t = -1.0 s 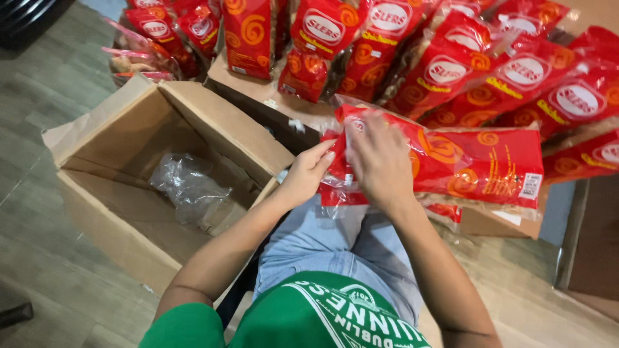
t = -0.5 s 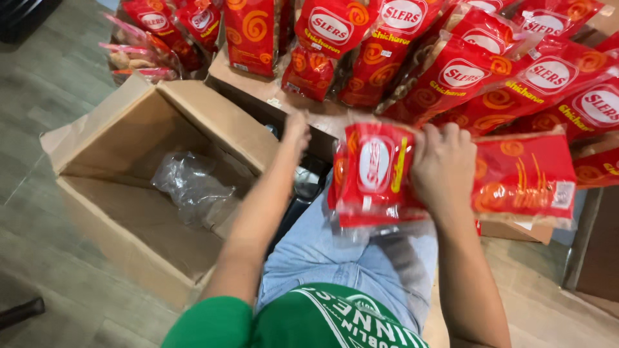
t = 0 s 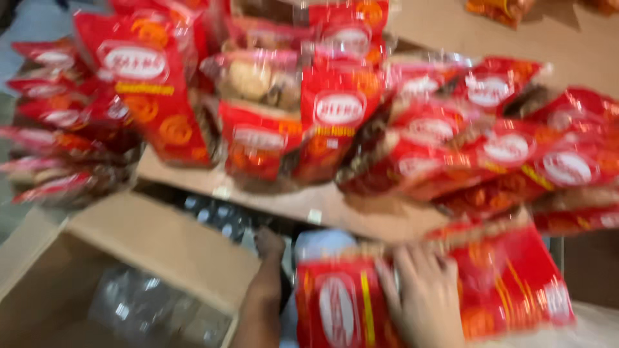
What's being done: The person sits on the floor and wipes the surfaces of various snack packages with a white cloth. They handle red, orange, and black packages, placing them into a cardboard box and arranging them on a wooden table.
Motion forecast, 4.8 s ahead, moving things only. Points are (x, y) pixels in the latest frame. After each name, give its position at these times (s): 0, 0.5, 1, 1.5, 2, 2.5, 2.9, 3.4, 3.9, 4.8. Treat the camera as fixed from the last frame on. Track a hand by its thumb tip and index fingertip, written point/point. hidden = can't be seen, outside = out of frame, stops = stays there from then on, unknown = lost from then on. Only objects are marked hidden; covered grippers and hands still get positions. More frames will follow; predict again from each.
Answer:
red Slers chicharon bag: (433, 290) (433, 251) (421, 249) (430, 286) outside (431, 306) (429, 307) outside outside outside
small white cloth: hidden hidden hidden hidden (437, 291) (499, 274) (540, 263) outside outside outside
left hand: (280, 238)/(263, 228) (297, 229)/(288, 217) (299, 238)/(289, 233) (298, 222)/(295, 216) (414, 307)/(416, 277) (412, 340)/(419, 282) (394, 311)/(411, 270) (316, 297)/(296, 263) (300, 303)/(308, 289) outside/(351, 328)
right hand: (380, 267)/(391, 263) (382, 262)/(376, 248) (372, 249)/(375, 235) (388, 243)/(387, 244) (421, 272)/(408, 264) (488, 223)/(477, 215) (530, 258)/(529, 248) (542, 343)/(545, 329) (337, 293)/(331, 266) outside

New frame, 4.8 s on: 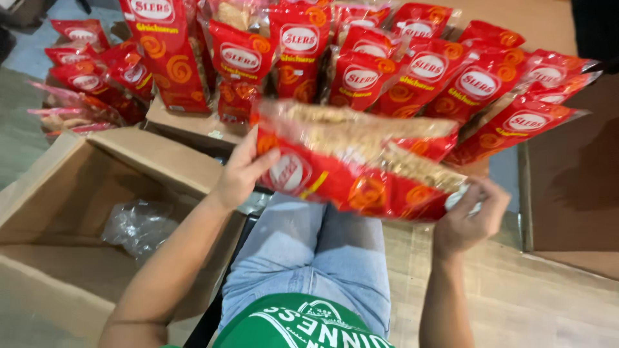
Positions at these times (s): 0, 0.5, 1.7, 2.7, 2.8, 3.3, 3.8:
red Slers chicharon bag: (360, 177) (342, 214) (338, 213) (338, 224) (337, 223) (330, 228) (330, 228)
red Slers chicharon bag: (363, 130) (333, 178) (331, 172) (338, 190) (339, 188) (338, 187) (334, 196)
small white cloth: (458, 198) hidden (353, 161) (419, 187) (419, 185) hidden hidden
left hand: (282, 158)/(291, 136) (281, 224)/(289, 216) (260, 211)/(260, 237) (240, 184)/(248, 189) (252, 185)/(238, 167) (261, 188)/(256, 185) (256, 207)/(250, 205)
right hand: (484, 191)/(476, 186) (376, 197)/(372, 183) (365, 166)/(366, 150) (421, 188)/(423, 190) (419, 188)/(422, 189) (336, 170)/(321, 157) (284, 197)/(278, 194)

